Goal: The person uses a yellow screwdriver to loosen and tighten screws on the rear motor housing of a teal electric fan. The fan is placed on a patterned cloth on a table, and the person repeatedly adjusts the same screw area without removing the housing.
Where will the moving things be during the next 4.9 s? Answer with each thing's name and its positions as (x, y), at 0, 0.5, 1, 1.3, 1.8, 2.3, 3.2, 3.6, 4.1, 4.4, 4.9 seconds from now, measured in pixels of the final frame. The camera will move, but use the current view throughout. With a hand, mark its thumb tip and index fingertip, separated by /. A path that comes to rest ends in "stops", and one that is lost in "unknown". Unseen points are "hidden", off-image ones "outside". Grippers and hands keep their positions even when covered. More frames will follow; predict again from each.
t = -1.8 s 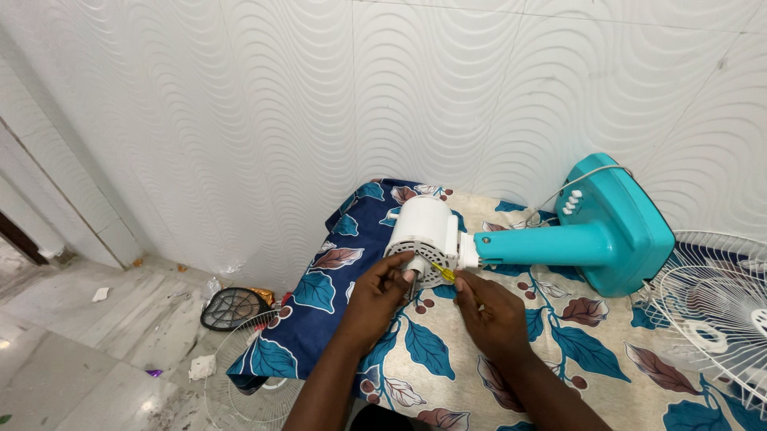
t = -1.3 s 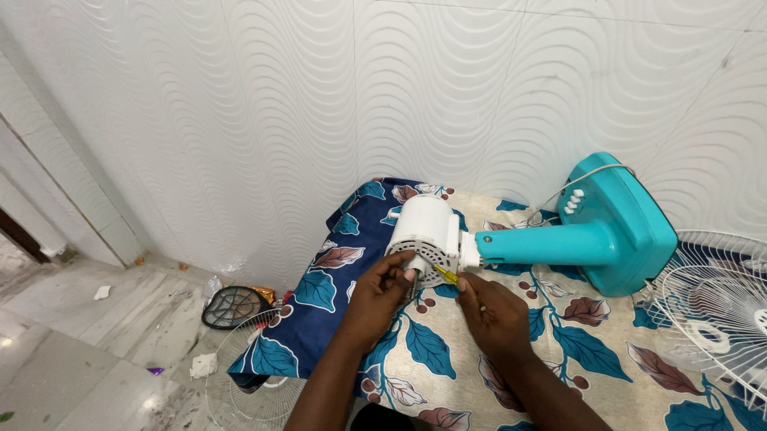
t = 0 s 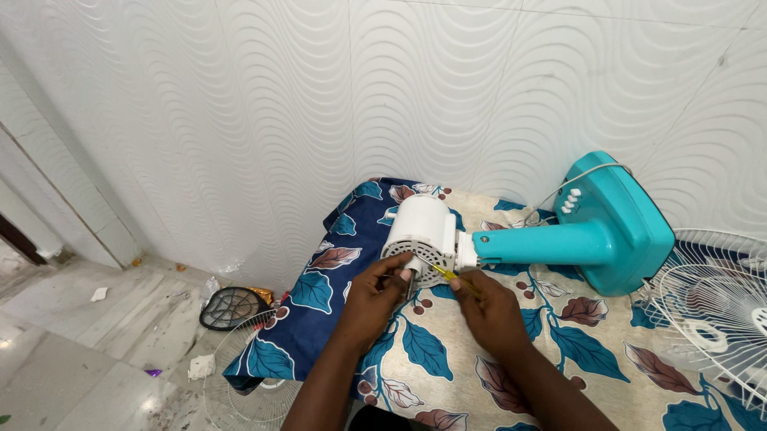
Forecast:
left hand: (410, 272)/(412, 257) (411, 275)/(412, 260) (414, 275)/(412, 258) (414, 276)/(413, 258) (415, 275)/(413, 256) (414, 277)/(412, 258) (411, 275)/(412, 261) (416, 268)/(412, 262) (411, 264)/(404, 266) (387, 276)/(380, 277) (370, 280)/(362, 283)

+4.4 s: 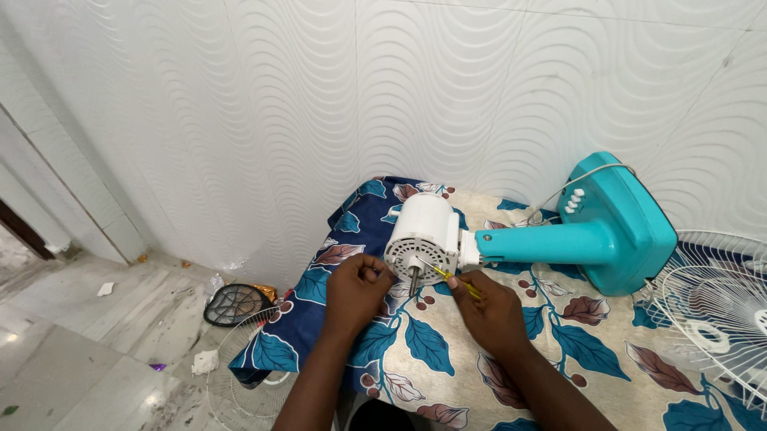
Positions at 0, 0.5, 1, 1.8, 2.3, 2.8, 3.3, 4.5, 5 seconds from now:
yellow screwdriver: (451, 279) (452, 279) (450, 279) (432, 294) (376, 298) (385, 293) (386, 293) (393, 283) (389, 291)
left hand: (392, 274)/(385, 275) (375, 278)/(367, 280) (366, 289)/(356, 290) (421, 294)/(415, 296) (378, 286)/(384, 291) (393, 293)/(388, 286) (393, 291)/(390, 286) (394, 279)/(395, 295) (402, 286)/(389, 292)
right hand: (451, 282)/(455, 287) (452, 282)/(456, 286) (451, 284)/(456, 288) (430, 309)/(441, 296) (424, 312)/(432, 277) (432, 295)/(453, 244) (433, 295)/(451, 245) (431, 288)/(432, 232) (434, 290)/(439, 238)

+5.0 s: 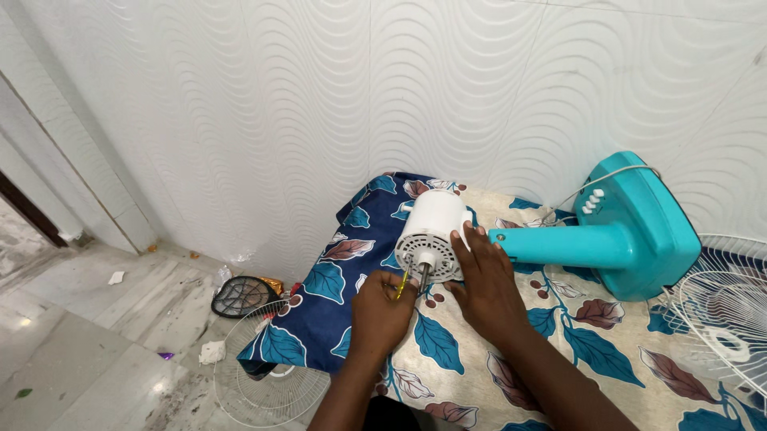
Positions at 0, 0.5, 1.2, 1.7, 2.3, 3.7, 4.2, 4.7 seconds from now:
left hand: (414, 282)/(401, 287) (405, 275)/(411, 289) (407, 275)/(404, 290) (407, 276)/(399, 282) (406, 273)/(402, 286) (403, 288)/(400, 267) (404, 283)/(396, 272) (405, 277)/(395, 282)

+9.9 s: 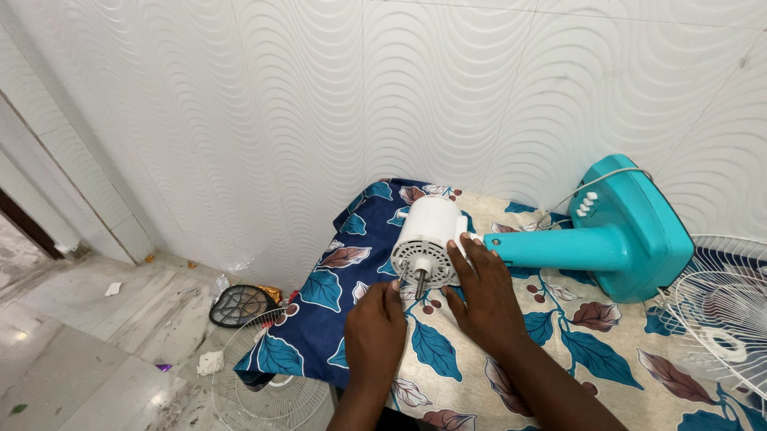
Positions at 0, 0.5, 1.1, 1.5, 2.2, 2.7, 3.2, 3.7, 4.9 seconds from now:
yellow screwdriver: (397, 283) (390, 296) (389, 294) (391, 278) (468, 313) stops
left hand: (395, 285)/(393, 295) (398, 287)/(391, 287) (395, 284)/(393, 291) (392, 275)/(391, 281) (403, 275)/(401, 265) (410, 271)/(406, 273) (413, 273)/(406, 270) (414, 276)/(407, 269) (408, 272)/(406, 259)
right hand: (443, 291)/(451, 245) (443, 289)/(451, 244) (443, 290)/(451, 243) (448, 293)/(451, 254) (445, 290)/(452, 284) stops

